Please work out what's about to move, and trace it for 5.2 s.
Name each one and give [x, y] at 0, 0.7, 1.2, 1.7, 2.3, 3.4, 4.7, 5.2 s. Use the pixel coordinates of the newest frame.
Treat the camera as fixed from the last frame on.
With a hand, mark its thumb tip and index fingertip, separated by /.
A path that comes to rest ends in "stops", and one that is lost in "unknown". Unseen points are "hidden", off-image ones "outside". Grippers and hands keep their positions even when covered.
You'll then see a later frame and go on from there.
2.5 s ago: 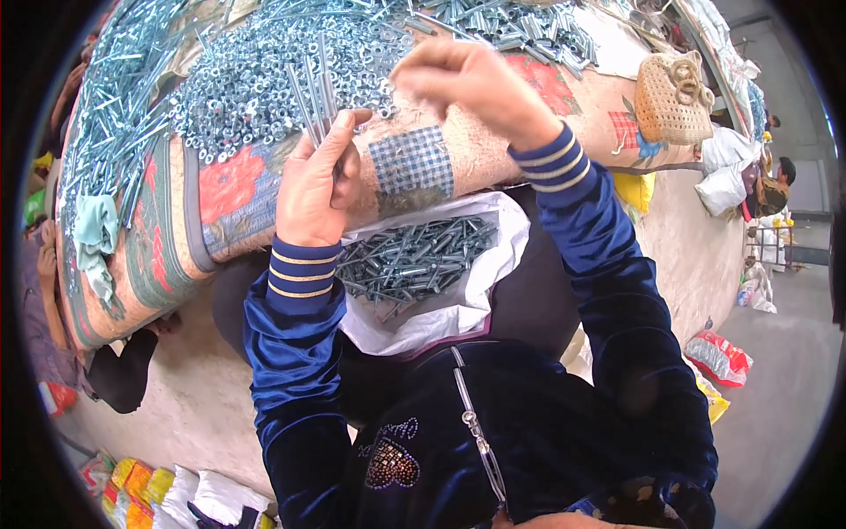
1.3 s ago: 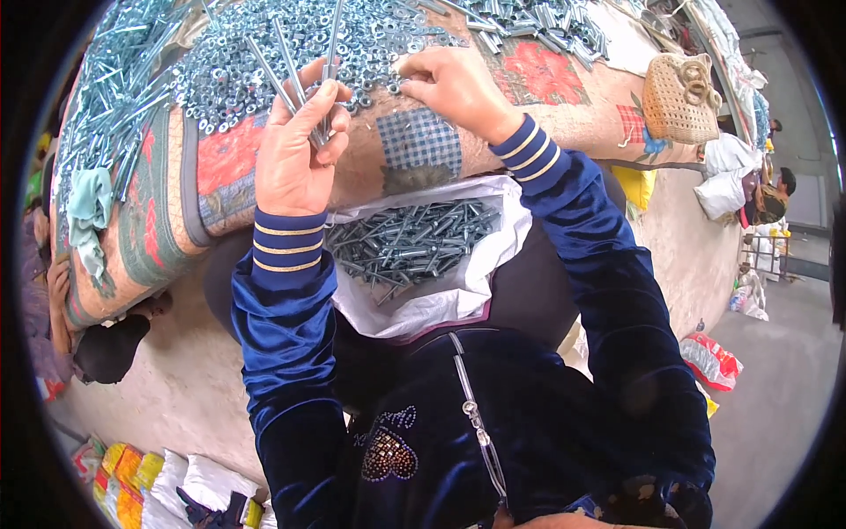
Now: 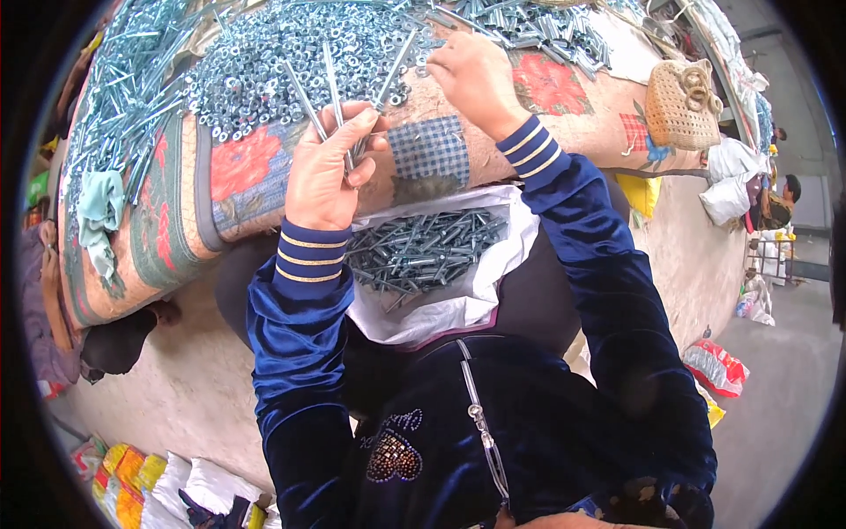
long steel anchor bolt: [387, 87] [401, 103] [414, 94] [425, 76] [431, 74] [433, 72] [326, 59] [352, 60]
long steel anchor bolt: [336, 99] [343, 87] [349, 85] [359, 84] [377, 90] [391, 89] [294, 83] [310, 91]
long steel anchor bolt: [309, 108] [312, 102] [329, 95] [323, 94] [344, 95] [353, 101] [251, 108] [262, 110]
left hand: [364, 116]/[365, 111] [360, 110]/[373, 112] [353, 100]/[366, 108] [384, 117]/[381, 126] [389, 123]/[383, 122] [395, 124]/[385, 124] [311, 106]/[309, 112] [316, 117]/[317, 125]
right hand: [431, 68]/[434, 61] [415, 81]/[416, 81] [405, 89]/[401, 94] [428, 68]/[425, 71] [435, 57]/[432, 65] [443, 49]/[430, 56] [430, 94]/[431, 87] [419, 56]/[416, 53]

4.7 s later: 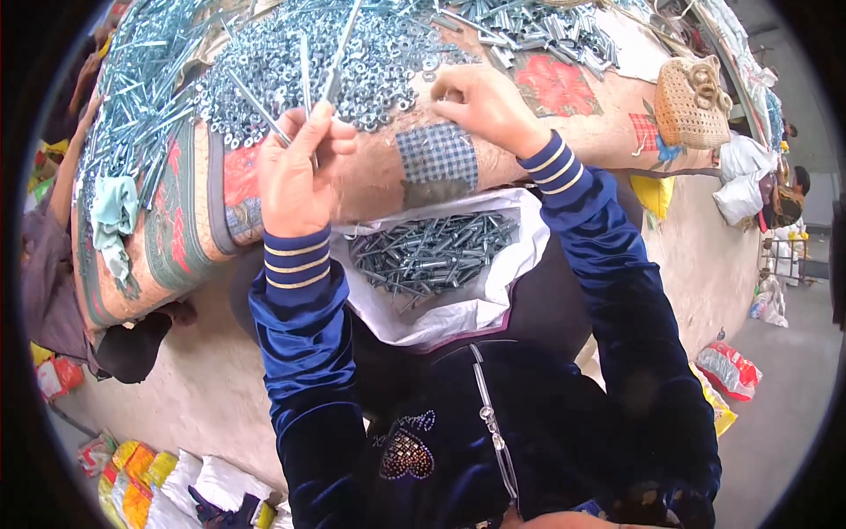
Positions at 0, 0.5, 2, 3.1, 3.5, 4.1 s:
long steel anchor bolt: [337, 63] [363, 64] [427, 78] [428, 76] hidden hidden
long steel anchor bolt: [307, 87] [322, 95] [379, 93] [384, 99] [352, 105] [427, 105]
long steel anchor bolt: [264, 112] [275, 114] [336, 109] [369, 120] [324, 107] [371, 112]
short metal sleeve: hidden hidden hidden hidden [448, 23] [457, 72]
left hand: [323, 110]/[322, 115] [329, 121]/[330, 129] [388, 129]/[381, 130] [396, 135]/[391, 141] [349, 116]/[373, 114] [409, 142]/[431, 142]
right hand: [442, 97]/[444, 89] [430, 59]/[427, 56] [432, 77]/[442, 74] [409, 99]/[411, 96] [457, 22]/[456, 11] [469, 66]/[446, 59]

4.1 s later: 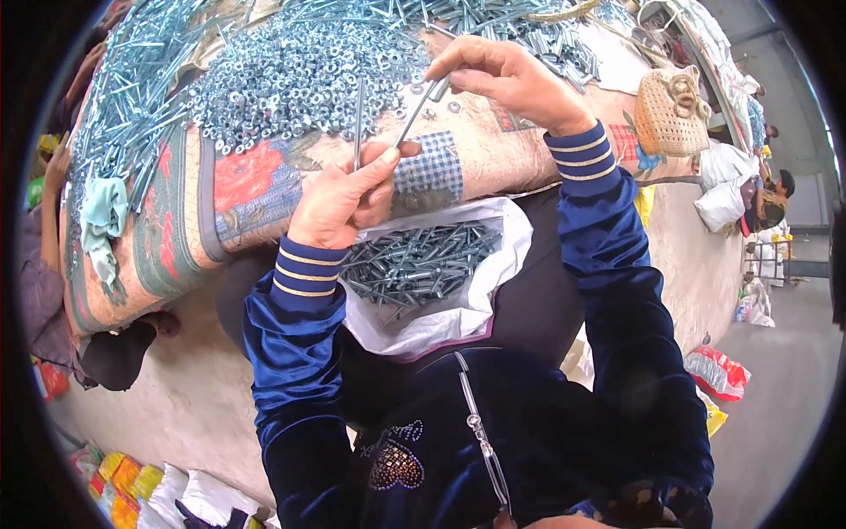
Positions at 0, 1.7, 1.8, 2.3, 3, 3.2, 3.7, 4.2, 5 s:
long steel anchor bolt: [411, 119] [354, 113] [381, 118] [359, 110] [400, 139] [406, 131] [431, 107] [424, 102] [432, 101]
long steel anchor bolt: [358, 126] [291, 129] [311, 127] [292, 135] [327, 130] [325, 120] [358, 128] [346, 124] [359, 123]
short metal sleeve: [440, 87] [341, 167] [357, 175] [345, 166] [368, 182] [370, 174] [403, 148] [394, 136] [399, 138]
small steel hex nut: hidden hidden hidden hidden [439, 88] [394, 144] [415, 133] [418, 110] [410, 127]
left hand: [394, 154]/[415, 155] [341, 132]/[349, 131] [362, 141]/[373, 142] [345, 134]/[346, 129] [381, 157]/[380, 152] [375, 137]/[382, 137] [391, 152]/[406, 171] [390, 147]/[385, 151] [394, 152]/[394, 157]
right hand: [452, 81]/[431, 74] [420, 71]/[421, 70] [429, 58]/[419, 50] [429, 89]/[423, 75] [445, 90]/[440, 75] [394, 149]/[390, 142] [430, 88]/[417, 93] [427, 83]/[420, 87] [414, 113]/[413, 121]

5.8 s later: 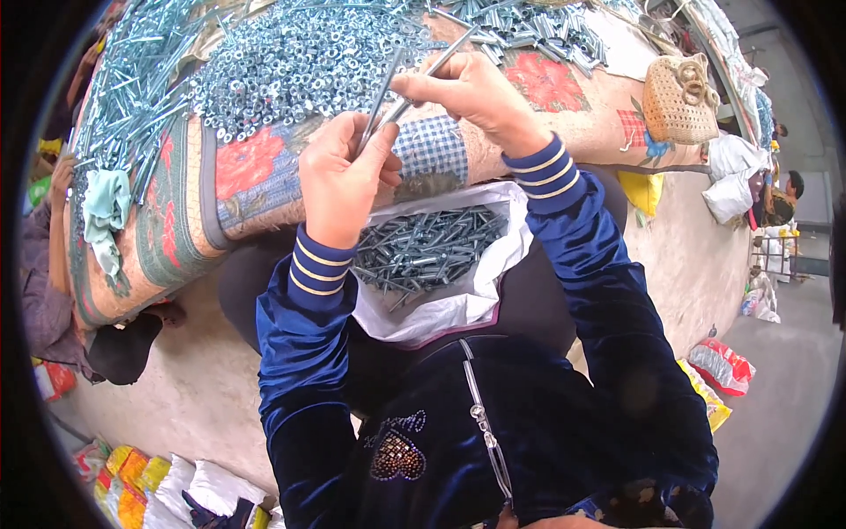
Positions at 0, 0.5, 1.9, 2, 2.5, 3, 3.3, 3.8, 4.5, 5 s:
long steel anchor bolt: [426, 78] [432, 78] [431, 77] [427, 71] [433, 79] [432, 81] [438, 79] [436, 76] [448, 104] hidden
long steel anchor bolt: [378, 103] [382, 106] [374, 99] [372, 94] [389, 111] [382, 105] [377, 100] [381, 97] [352, 84] [333, 100]
short metal sleeve: [393, 114] [394, 113] [398, 112] [396, 109] [397, 116] [397, 116] [402, 115] [400, 114] [431, 158] hidden
left hand: [393, 130]/[388, 136] [393, 129]/[386, 134] [391, 127]/[388, 132] [392, 128]/[390, 130] [398, 131]/[393, 134] [396, 131]/[393, 137] [393, 131]/[394, 134] [395, 129]/[393, 133] [358, 115]/[373, 124] [334, 119]/[356, 112]
right hand: [408, 94]/[411, 90] [410, 87]/[410, 94] [430, 60]/[419, 62] [424, 82]/[419, 69] [412, 94]/[410, 93] [416, 104]/[406, 94] [425, 91]/[424, 101] [412, 97]/[412, 96] [431, 138]/[436, 124] [490, 70]/[506, 73]

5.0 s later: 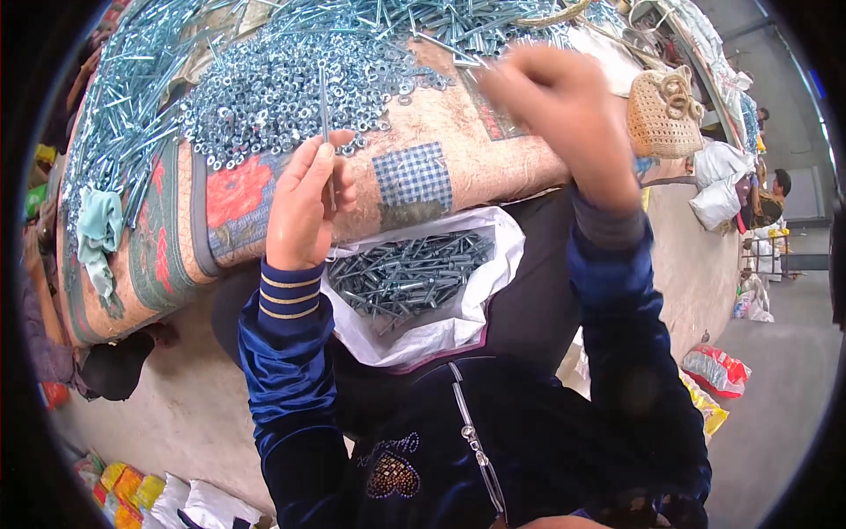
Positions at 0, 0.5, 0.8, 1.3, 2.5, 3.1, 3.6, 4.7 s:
long steel anchor bolt: [325, 126] [403, 135] [399, 150] [304, 124] [330, 130] [382, 131] [387, 135] [400, 149]
short metal sleeve: hidden [447, 82] [425, 100] [313, 183] [328, 183] [362, 187] [371, 193] [371, 204]
flat steel washer: hidden hidden hidden hidden hidden [414, 79] hidden [395, 157]
left hand: [327, 145]/[348, 137] [390, 167]/[409, 165] [385, 152]/[402, 150] [310, 137]/[330, 131] [327, 141]/[349, 135] [371, 157]/[385, 151] [379, 155]/[407, 157] [388, 168]/[403, 167]
right hand: [480, 99]/[496, 101] [469, 77]/[453, 65] [419, 120]/[410, 113] [408, 99]/[421, 94] [459, 107]/[455, 102] [427, 75]/[422, 71] [430, 85]/[418, 68] [442, 94]/[435, 81]

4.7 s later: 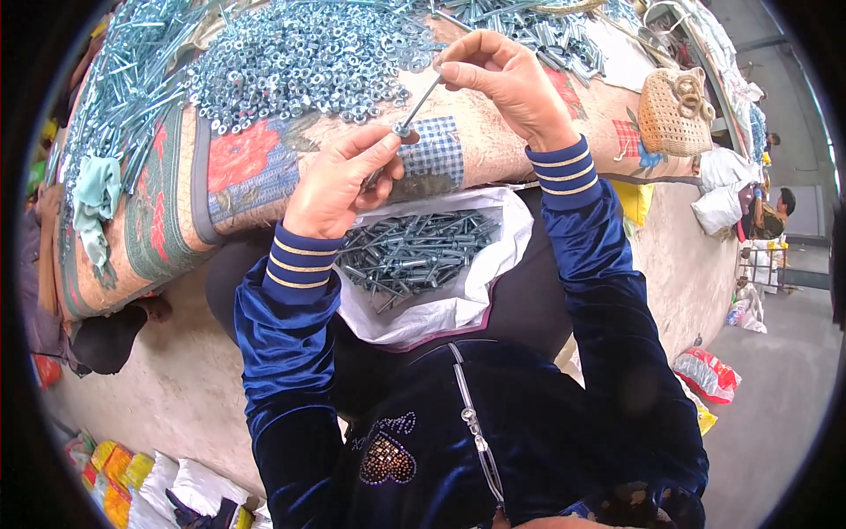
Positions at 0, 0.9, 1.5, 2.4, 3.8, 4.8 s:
long steel anchor bolt: [407, 122] [442, 109] [436, 92] [422, 111] hidden hidden
short metal sleeve: [374, 176] [415, 158] [405, 127] [391, 149] hidden hidden
small steel hex nut: [442, 75] [430, 134] [426, 104] hidden hidden hidden
flat steel washer: [402, 130] [424, 141] [414, 110] hidden hidden hidden
left hand: [394, 140]/[408, 141] [400, 141]/[422, 176] [399, 141]/[398, 147] [394, 162]/[378, 161] outside [336, 5]/outside
right hand: [453, 68]/[446, 56] [461, 65]/[439, 72] [442, 63]/[423, 67] [395, 127]/[399, 124] [512, 138]/[515, 120] [471, 77]/[471, 63]

